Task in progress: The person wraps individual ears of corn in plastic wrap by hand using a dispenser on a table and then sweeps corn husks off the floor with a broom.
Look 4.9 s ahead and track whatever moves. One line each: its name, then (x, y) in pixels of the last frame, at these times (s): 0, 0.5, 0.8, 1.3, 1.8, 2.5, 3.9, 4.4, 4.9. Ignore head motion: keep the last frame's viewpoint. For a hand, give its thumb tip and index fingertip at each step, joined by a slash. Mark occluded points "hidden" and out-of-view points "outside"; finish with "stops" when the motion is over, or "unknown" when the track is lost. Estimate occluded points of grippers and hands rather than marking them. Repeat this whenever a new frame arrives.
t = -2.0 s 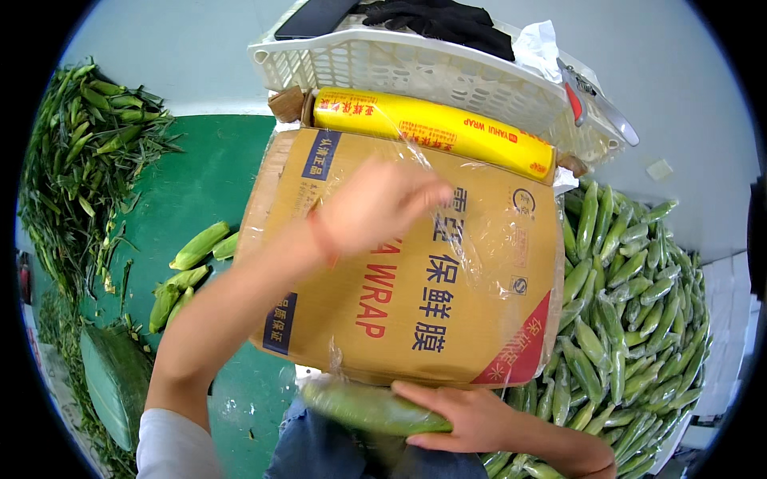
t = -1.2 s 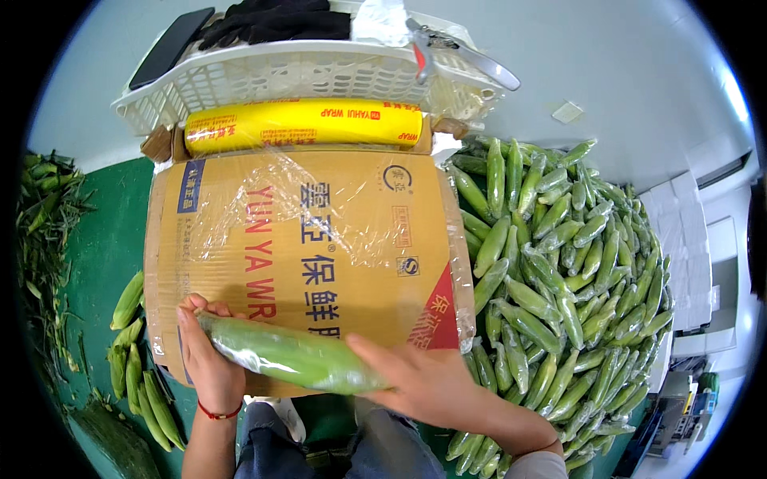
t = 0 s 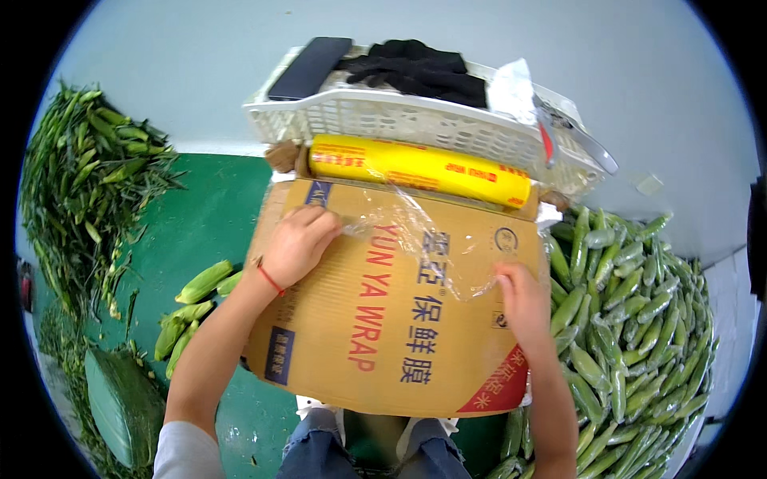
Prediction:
ear of corn in green husk: (203, 382) (203, 382) (212, 385) (412, 359) (397, 324) (389, 372) (363, 365) (393, 337) (379, 281)
left hand: (331, 246)/(327, 229) (234, 396)/(228, 386) (218, 397)/(208, 391) (381, 378)/(407, 343) (308, 292)/(312, 287) (364, 385)/(370, 356) (354, 393)/(368, 366) (381, 342)/(374, 313) (392, 249)/(400, 221)
right hand: (501, 290)/(507, 276) (509, 398)/(507, 394) (515, 391)/(513, 395) (508, 403)/(505, 401) (437, 328)/(450, 306) (402, 398)/(408, 361) (385, 402)/(393, 357) (397, 359)/(400, 322) (395, 314)/(404, 269)

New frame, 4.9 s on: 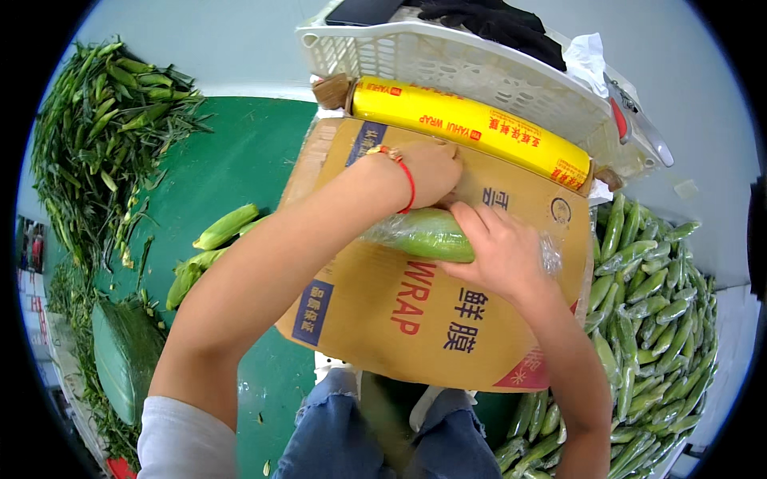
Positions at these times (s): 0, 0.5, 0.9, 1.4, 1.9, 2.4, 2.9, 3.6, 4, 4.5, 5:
ear of corn in green husk: (431, 235) (469, 378) (423, 346) (463, 404) (607, 317) hidden hidden (635, 275) stops
ear of corn in green husk: (198, 343) (198, 343) (198, 343) (198, 343) (198, 343) (195, 342) (192, 342) (430, 343) (454, 295) (454, 335) (426, 227)
left hand: (438, 202)/(449, 175) (456, 348)/(478, 289) (377, 213)/(414, 204) (388, 400)/(388, 376) (480, 416)/(522, 366) (342, 180)/(341, 178) (214, 349)/(197, 338) (419, 378)/(441, 323) (384, 340)/(380, 314) (419, 322)/(411, 293) (439, 203)/(445, 165)
right hand: (441, 273)/(457, 225) (482, 386)/(448, 360) (473, 397)/(412, 403) (620, 377)/(581, 383) (638, 324)/(629, 311) (554, 274)/(556, 263) (536, 374)/(532, 372) (536, 378)/(536, 378) (477, 313)/(501, 283) (470, 316)/(487, 311) (442, 272)/(458, 219)

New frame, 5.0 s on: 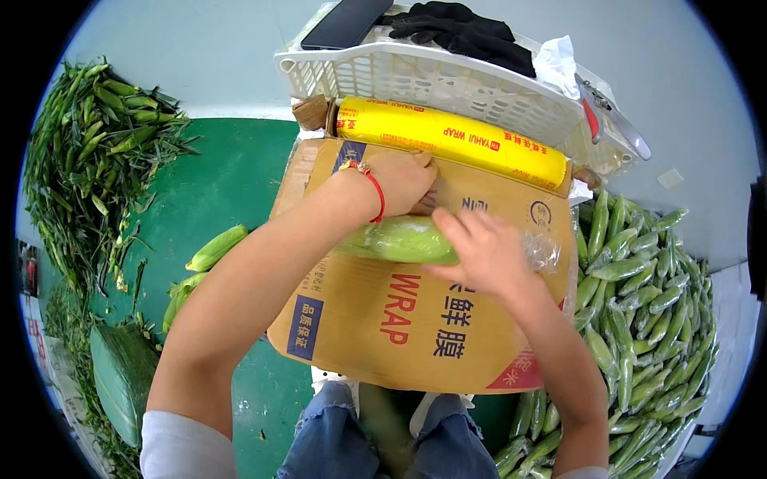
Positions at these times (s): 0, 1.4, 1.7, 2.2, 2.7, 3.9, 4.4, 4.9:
ear of corn in green husk: (407, 239) (558, 373) (594, 339) hidden hidden hidden hidden hidden
ear of corn in green husk: (191, 323) (191, 323) (191, 323) (191, 323) (191, 323) (428, 318) (424, 298) (408, 255)
left hand: (423, 214)/(427, 177) (424, 419)/(442, 364) (465, 416)/(505, 372) (348, 194)/(354, 176) (263, 360)/(262, 351) (446, 380)/(465, 347) (406, 258)/(402, 247) (422, 225)/(432, 177)
right hand: (429, 281)/(440, 229) (595, 339)/(586, 321) (596, 333)/(578, 318) (525, 261)/(531, 241) (528, 381)/(528, 376) (484, 336)/(500, 309) (464, 301)/(480, 276) (434, 287)/(452, 243)

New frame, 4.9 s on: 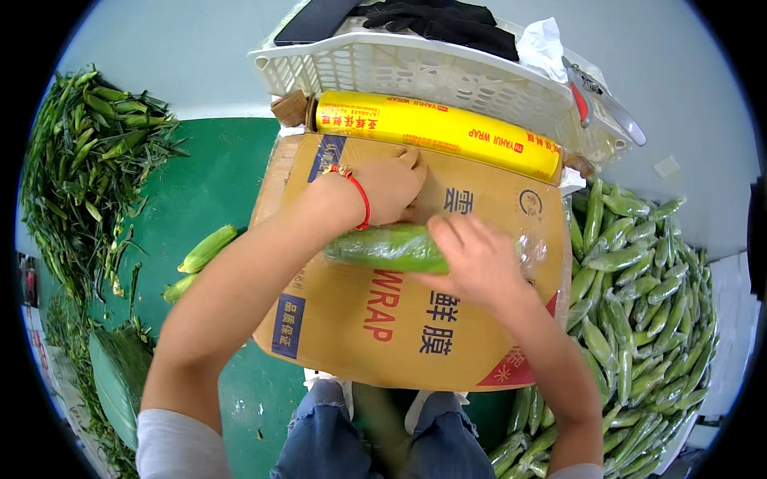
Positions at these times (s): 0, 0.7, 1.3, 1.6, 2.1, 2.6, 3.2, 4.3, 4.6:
ear of corn in green husk: (395, 248) (402, 356) (462, 402) (582, 281) hidden hidden hidden hidden hidden
ear of corn in green husk: (176, 318) (176, 318) (176, 318) (176, 318) (176, 318) (176, 318) (291, 307) (409, 355) (409, 222)
left hand: (406, 217)/(416, 168) (383, 260)/(384, 200) (427, 445)/(434, 381) (519, 384)/(554, 340) (317, 183)/(319, 176) (218, 329)/(215, 317) (287, 335)/(279, 290) (398, 367)/(393, 305) (410, 189)/(411, 154)
right hand: (419, 281)/(436, 235) (451, 365)/(386, 409) (631, 363)/(625, 345) (553, 332)/(559, 304) (508, 250)/(509, 241) (536, 355)/(535, 350) (539, 355)/(536, 354) (440, 352)/(459, 328) (428, 254)/(433, 199)

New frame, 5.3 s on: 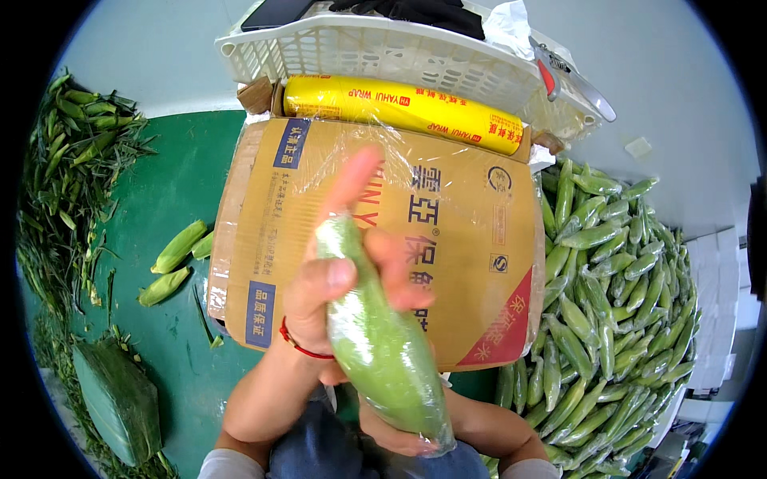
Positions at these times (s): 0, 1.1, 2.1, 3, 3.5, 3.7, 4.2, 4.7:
ear of corn in green husk: (381, 335) (612, 252) hidden hidden hidden hidden hidden hidden
long ear of corn in green husk: (204, 245) (204, 245) (204, 245) (414, 298) (379, 266) (384, 266) (368, 218) (402, 371)
left hand: (329, 239)/(363, 166) (406, 376)/(432, 337) (204, 282)/(199, 264) (370, 318)/(399, 281) (269, 211)/(270, 210) (367, 230)/(356, 221) (371, 193)/(378, 145) (395, 360)/(413, 291)
right hand: (419, 332)/(351, 401) (612, 261)/(611, 256) (501, 339)/(502, 331) (507, 352)/(509, 341) (430, 260)/(440, 241) (424, 257)/(435, 251) (387, 247)/(390, 198) (418, 362)/(379, 364)

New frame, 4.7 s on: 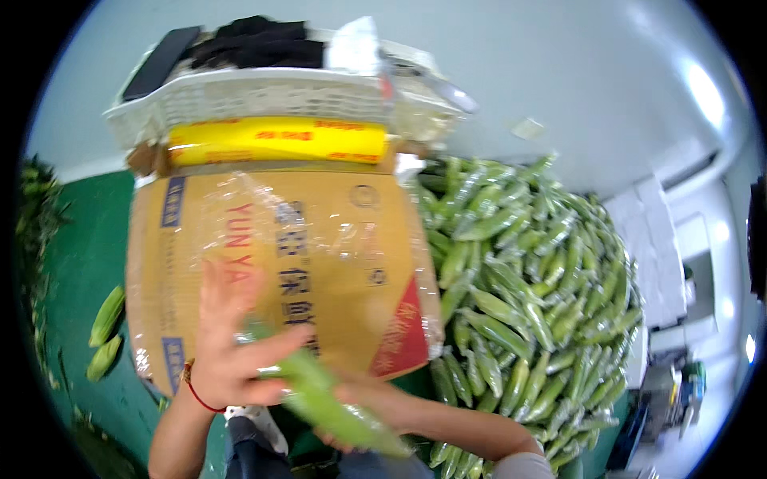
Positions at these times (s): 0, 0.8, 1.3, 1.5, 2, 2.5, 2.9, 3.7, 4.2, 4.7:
long ear of corn in green husk: (321, 393) (445, 396) (570, 311) hidden hidden hidden hidden hidden hidden hidden
small ear of corn in green husk: (103, 358) (103, 358) (103, 358) (103, 358) (103, 358) (110, 354) (147, 389) (282, 315) (292, 365) (249, 305)
yellow roll of plastic wrap: (278, 139) (278, 139) (278, 139) (278, 139) (292, 139) (302, 149) (302, 149) (302, 149) (283, 144) (275, 150)
left hand: (295, 382)/(291, 318) (318, 449)/(316, 400) (307, 393)/(321, 367) (223, 350)/(221, 319) (168, 314)/(166, 309) (110, 363)/(100, 349) (160, 401)/(148, 402) (266, 362)/(257, 347) (277, 370)/(268, 345) (268, 238)/(271, 215)
right hand: (330, 382)/(301, 390) (496, 323)/(484, 320) (562, 321)/(553, 319) (513, 301)/(528, 278) (436, 286)/(434, 286) (420, 343)/(419, 339) (425, 348)/(425, 352) (330, 321)/(338, 285) (321, 351)/(334, 329) (284, 321)/(277, 274)

